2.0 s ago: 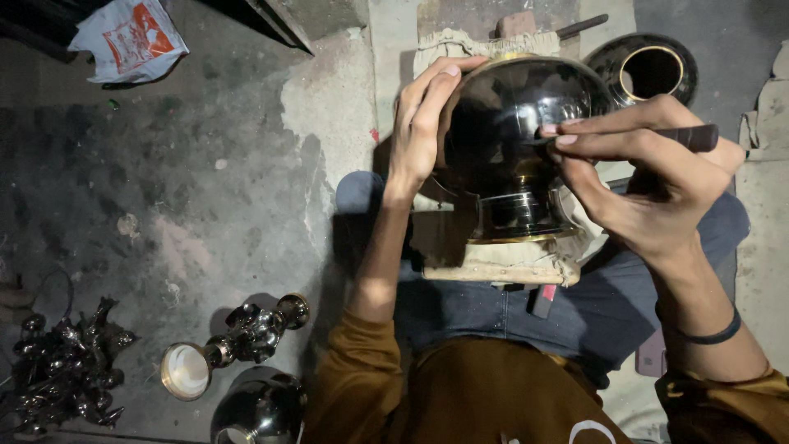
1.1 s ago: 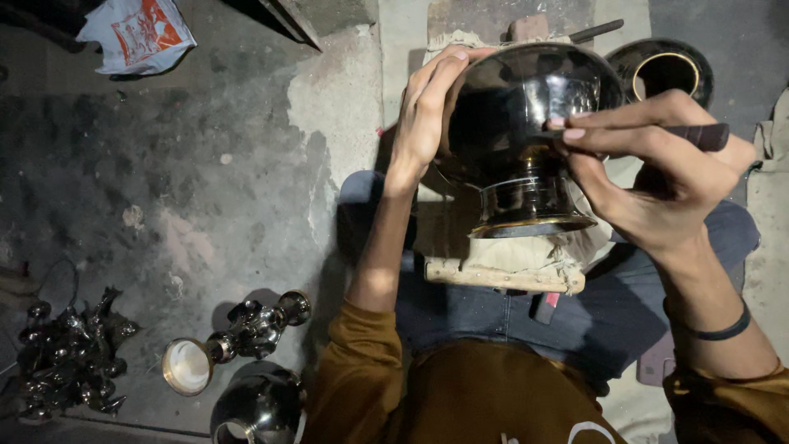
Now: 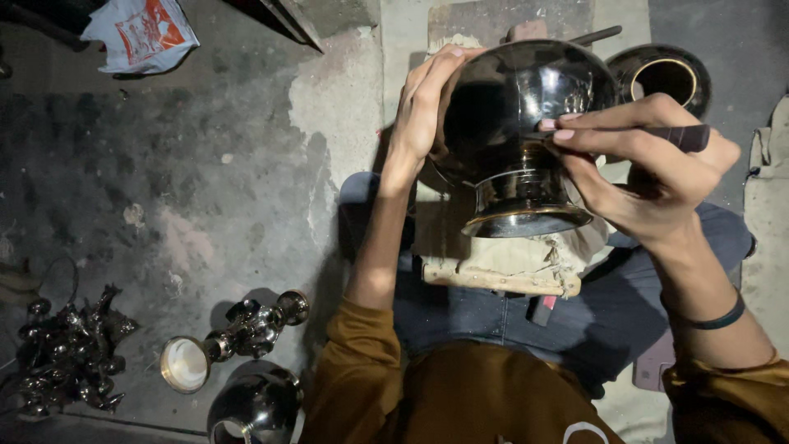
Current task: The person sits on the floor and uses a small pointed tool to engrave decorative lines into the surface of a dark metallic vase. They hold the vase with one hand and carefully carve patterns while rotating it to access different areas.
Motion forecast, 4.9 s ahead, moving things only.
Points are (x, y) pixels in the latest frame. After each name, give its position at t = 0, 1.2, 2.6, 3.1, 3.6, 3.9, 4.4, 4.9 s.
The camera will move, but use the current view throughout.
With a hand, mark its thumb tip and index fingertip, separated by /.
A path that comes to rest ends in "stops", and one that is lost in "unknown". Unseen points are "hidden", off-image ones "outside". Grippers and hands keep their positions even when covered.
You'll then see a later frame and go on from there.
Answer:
dark metallic footed vase with gold rim: (524, 123) (520, 142) (530, 231) (531, 227) (532, 224) stops
pointed engraving tool with dark handle: (615, 137) (705, 113) (653, 226) (641, 230) (641, 213) (641, 211) (641, 210) (643, 219)
left hand: (451, 55)/(484, 56) (442, 79)/(484, 75) (483, 184)/(501, 180) (486, 205)/(505, 188) (485, 199)/(504, 181) (486, 193)/(503, 177) stops
right hand: (560, 148)/(572, 139) (645, 119)/(658, 109) (606, 226)/(620, 219) (590, 227)/(611, 204) (582, 215)/(603, 198) (582, 214)/(598, 202) (582, 212)/(597, 203) (584, 223)/(600, 214)

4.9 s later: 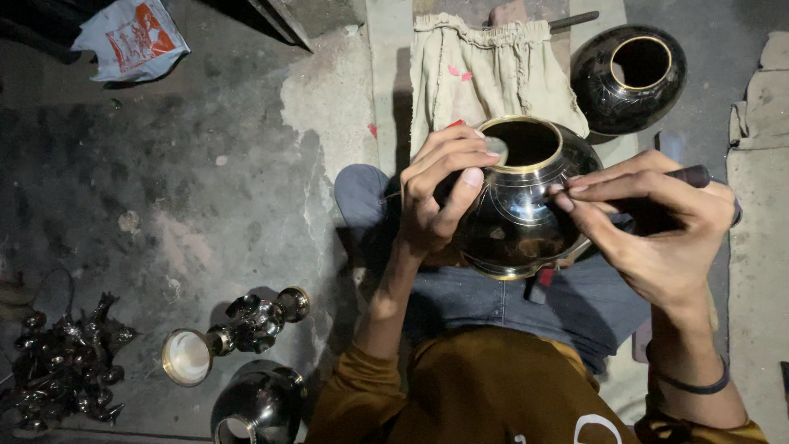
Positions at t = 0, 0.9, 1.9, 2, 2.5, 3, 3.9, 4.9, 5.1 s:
dark metallic footed vase with gold rim: (520, 197) (521, 196) (517, 171) (516, 170) (518, 168) (519, 165) (518, 155) (511, 139) (510, 135)
pointed engraving tool with dark handle: (621, 187) (619, 199) (628, 173) (627, 156) (630, 145) (631, 141) (620, 141) (603, 127) (602, 119)
left hand: (475, 171)/(490, 154) (474, 170)/(487, 155) (464, 123)/(479, 111) (464, 117)/(480, 108) (464, 112)/(481, 105) (463, 106)/(481, 100) (457, 93)/(478, 89) (452, 73)/(474, 75) (451, 70)/(473, 70)
right hand: (567, 196)/(581, 186) (566, 205)/(581, 197) (572, 170)/(591, 163) (573, 160)/(590, 152) (571, 152)/(582, 146) (570, 149)/(581, 137) (569, 149)/(579, 138) (562, 135)/(568, 129) (559, 122)/(567, 116)

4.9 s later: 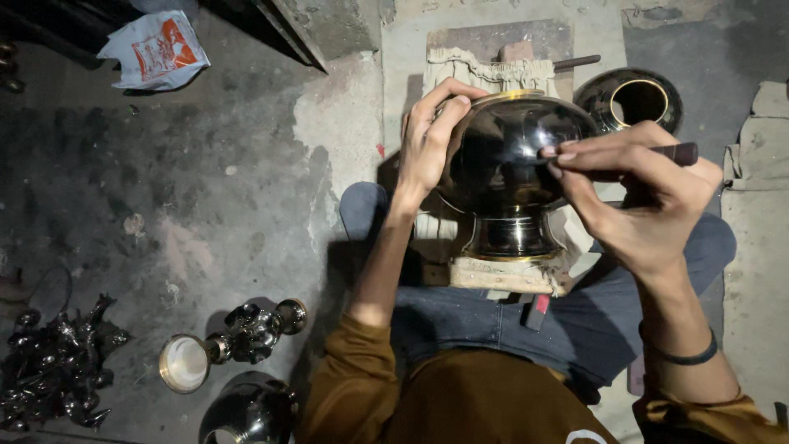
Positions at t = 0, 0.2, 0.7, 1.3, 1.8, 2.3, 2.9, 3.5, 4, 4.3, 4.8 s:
dark metallic footed vase with gold rim: (517, 164) (516, 160) (516, 151) (516, 146) (514, 143) (512, 142) (510, 139) (510, 179) (519, 225) (516, 228) (518, 222)
pointed engraving tool with dark handle: (607, 157) (605, 149) (602, 152) (596, 159) (591, 159) (588, 160) (583, 174) (629, 103) (622, 180) (607, 211) (609, 215)
left hand: (462, 98)/(483, 102) (461, 96)/(482, 97) (458, 87)/(477, 88) (454, 79)/(476, 83) (451, 80)/(472, 85) (448, 81)/(472, 84) (448, 80)/(471, 84) (439, 119)/(474, 111) (450, 185)/(468, 150) (468, 195)/(483, 189) (459, 164)/(480, 169)
right hand: (566, 162)/(573, 157) (563, 150)/(571, 145) (561, 151)/(567, 147) (549, 162)/(558, 158) (546, 166)/(557, 159) (544, 171)/(554, 160) (539, 183)/(542, 174) (621, 90)/(643, 84) (606, 177)/(623, 188) (584, 211)/(599, 216) (558, 220)/(573, 204)

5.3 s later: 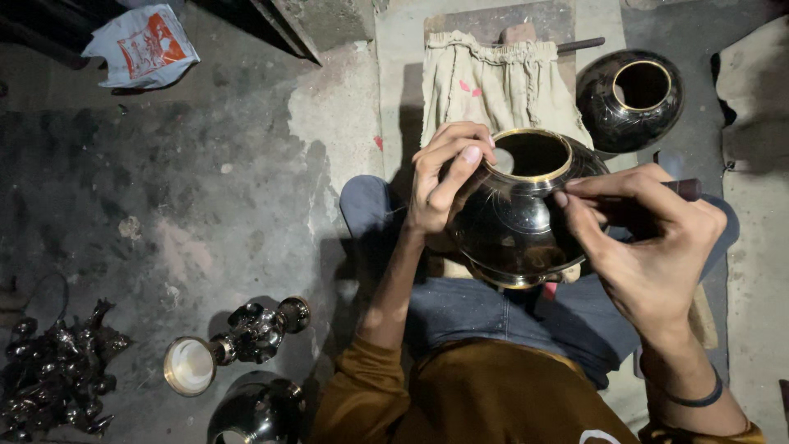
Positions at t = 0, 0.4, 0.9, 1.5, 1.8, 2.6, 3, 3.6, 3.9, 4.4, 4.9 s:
dark metallic footed vase with gold rim: (525, 207) (525, 208) (525, 208) (526, 208) (526, 208) (525, 209) (525, 203) (525, 183) (526, 178) stops
pointed engraving tool with dark handle: (620, 194) (619, 194) (618, 193) (614, 207) (614, 204) (610, 212) (632, 207) (645, 149) (633, 159) (617, 144) (617, 140)
left hand: (473, 153)/(488, 157) (474, 149)/(487, 155) (476, 147)/(487, 154) (473, 146)/(486, 154) (474, 146)/(485, 154) (474, 146)/(485, 154) (472, 136)/(481, 146) (495, 169)/(509, 131) (490, 155)/(505, 120) (490, 150)/(506, 117) (488, 144)/(505, 110)
right hand: (567, 195)/(576, 180) (571, 197)/(577, 183) (568, 198)/(577, 186) (565, 214)/(570, 202) (569, 210)/(575, 198) (568, 220)/(576, 210) (584, 198)/(599, 196) (601, 132)/(619, 132) (579, 158)/(593, 152) (562, 150)/(572, 138) (563, 147)/(573, 138)

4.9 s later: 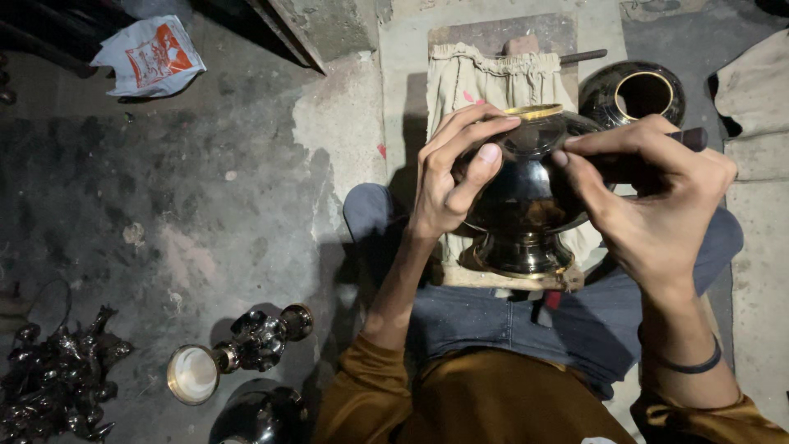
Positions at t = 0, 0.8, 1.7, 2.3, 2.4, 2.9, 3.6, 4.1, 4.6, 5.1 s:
dark metallic footed vase with gold rim: (530, 181) (530, 180) (531, 169) (529, 154) (529, 154) (527, 151) (529, 145) (529, 140) (527, 137) (525, 134)
pointed engraving tool with dark handle: (621, 148) (618, 164) (611, 167) (606, 148) (607, 142) (608, 129) (607, 135) (603, 142) (600, 147) (593, 153)
left hand: (492, 152)/(509, 119) (489, 146)/(506, 116) (483, 120)/(499, 98) (480, 94)/(498, 82) (480, 94)/(498, 83) (479, 93)/(498, 85) (479, 85)/(503, 75) (476, 77)/(500, 73) (474, 72)/(500, 70) (470, 68)/(498, 68)
right hand: (567, 155)/(577, 146) (566, 167)/(574, 160) (561, 168)/(570, 163) (558, 150)/(570, 144) (560, 140)/(572, 137) (565, 131)/(573, 124) (562, 139)/(570, 131) (559, 143)/(566, 134) (553, 152)/(565, 143) (550, 163)/(559, 154)

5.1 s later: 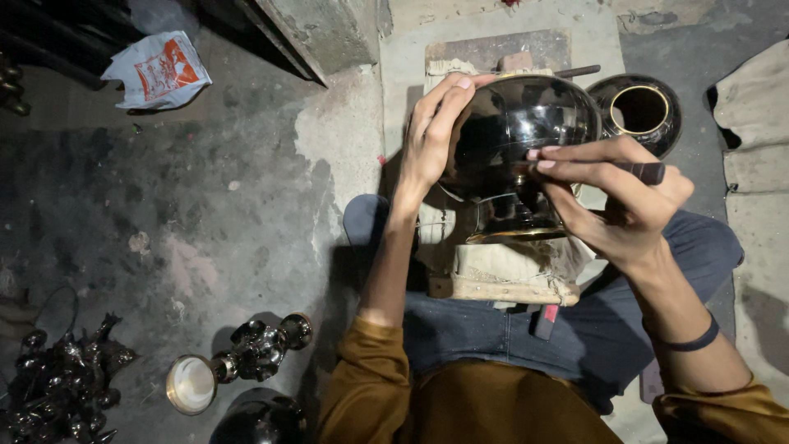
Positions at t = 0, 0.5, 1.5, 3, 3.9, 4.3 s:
dark metallic footed vase with gold rim: (520, 148) (520, 146) (516, 150) (519, 194) (525, 197) (525, 201)
pointed engraving tool with dark handle: (586, 168) (586, 170) (615, 168) (680, 377) (728, 328) (754, 300)
left hand: (465, 84)/(492, 84) (465, 80)/(494, 79) (448, 95)/(479, 86) (465, 150)/(480, 125) (472, 156)/(485, 128) (473, 165)/(486, 135)
right hand: (544, 177)/(552, 168) (545, 181)/(552, 170) (578, 162)/(587, 157) (668, 363)/(703, 368) (647, 365)/(679, 376) (719, 288)/(712, 293)

